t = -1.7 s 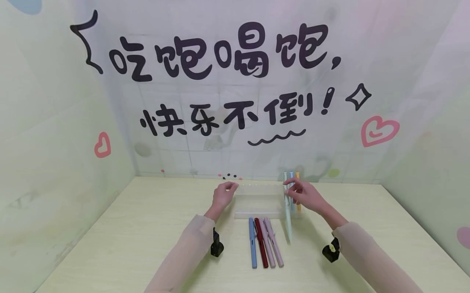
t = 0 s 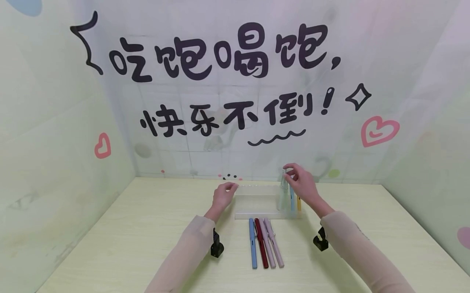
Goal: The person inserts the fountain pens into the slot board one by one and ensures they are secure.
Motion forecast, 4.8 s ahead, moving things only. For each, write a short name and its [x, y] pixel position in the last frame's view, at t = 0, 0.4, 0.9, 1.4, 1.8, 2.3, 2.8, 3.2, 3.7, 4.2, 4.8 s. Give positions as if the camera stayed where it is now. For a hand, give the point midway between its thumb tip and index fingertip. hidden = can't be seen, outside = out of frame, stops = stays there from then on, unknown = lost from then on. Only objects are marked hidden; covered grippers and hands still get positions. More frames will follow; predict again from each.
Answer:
right hand: [277, 172] [274, 176] [274, 177] [272, 177] [273, 176] [273, 176] [272, 176] [273, 176] [267, 200] [263, 219] [264, 225]

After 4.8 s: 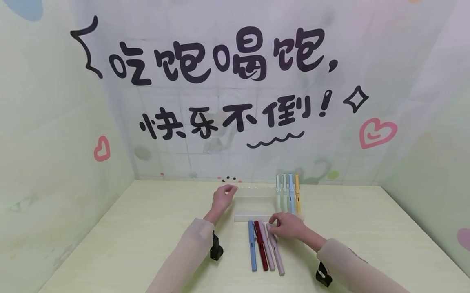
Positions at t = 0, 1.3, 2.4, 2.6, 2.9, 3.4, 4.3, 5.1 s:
lilac pink fountain pen: [276, 249] [283, 246] [283, 216] [284, 208] [284, 198] [277, 190] [273, 195] [273, 195]
right hand: [263, 227] [262, 223] [272, 190] [274, 183] [275, 175] [272, 171] [268, 180] [266, 179]

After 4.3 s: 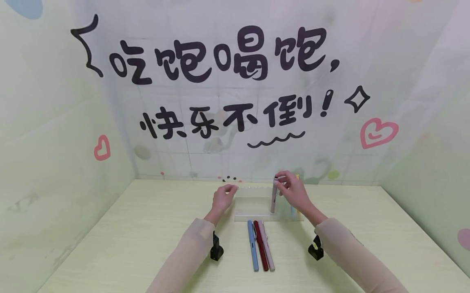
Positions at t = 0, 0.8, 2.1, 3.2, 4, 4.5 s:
right hand: [269, 180] [267, 179] [265, 177] [265, 176] [271, 182] [264, 209]

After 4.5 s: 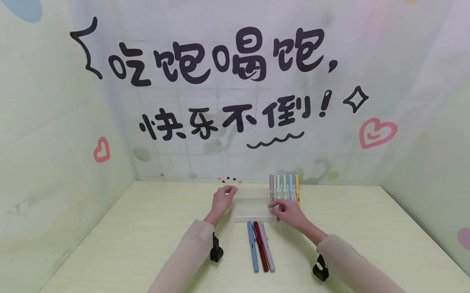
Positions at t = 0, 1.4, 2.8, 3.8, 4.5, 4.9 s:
light purple fountain pen: [267, 247] [277, 251] [279, 236] [273, 208] [270, 191] [268, 192]
right hand: [263, 209] [259, 230] [264, 212] [262, 185] [264, 171] [262, 172]

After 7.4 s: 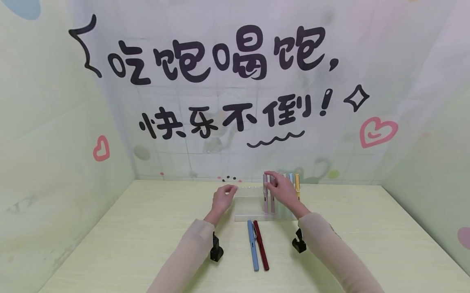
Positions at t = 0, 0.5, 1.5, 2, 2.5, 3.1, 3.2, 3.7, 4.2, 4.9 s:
dark red fountain pen: [261, 245] [261, 245] [261, 245] [261, 245] [261, 245] [267, 247] [267, 247] [268, 249] [269, 243] [266, 228]
right hand: [258, 178] [259, 178] [259, 191] [255, 214] [248, 225] [251, 229] [252, 229] [254, 227] [255, 220] [256, 205]

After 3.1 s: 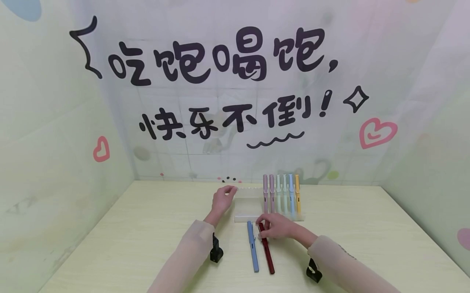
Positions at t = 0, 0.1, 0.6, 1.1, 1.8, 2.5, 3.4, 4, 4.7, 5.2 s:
dark red fountain pen: [267, 248] [267, 248] [268, 250] [268, 244] [265, 229] [267, 206] [263, 191] [262, 193] stops
right hand: [251, 229] [252, 230] [254, 228] [255, 221] [256, 205] [258, 185] [259, 173] [257, 176] [254, 178] [253, 180]

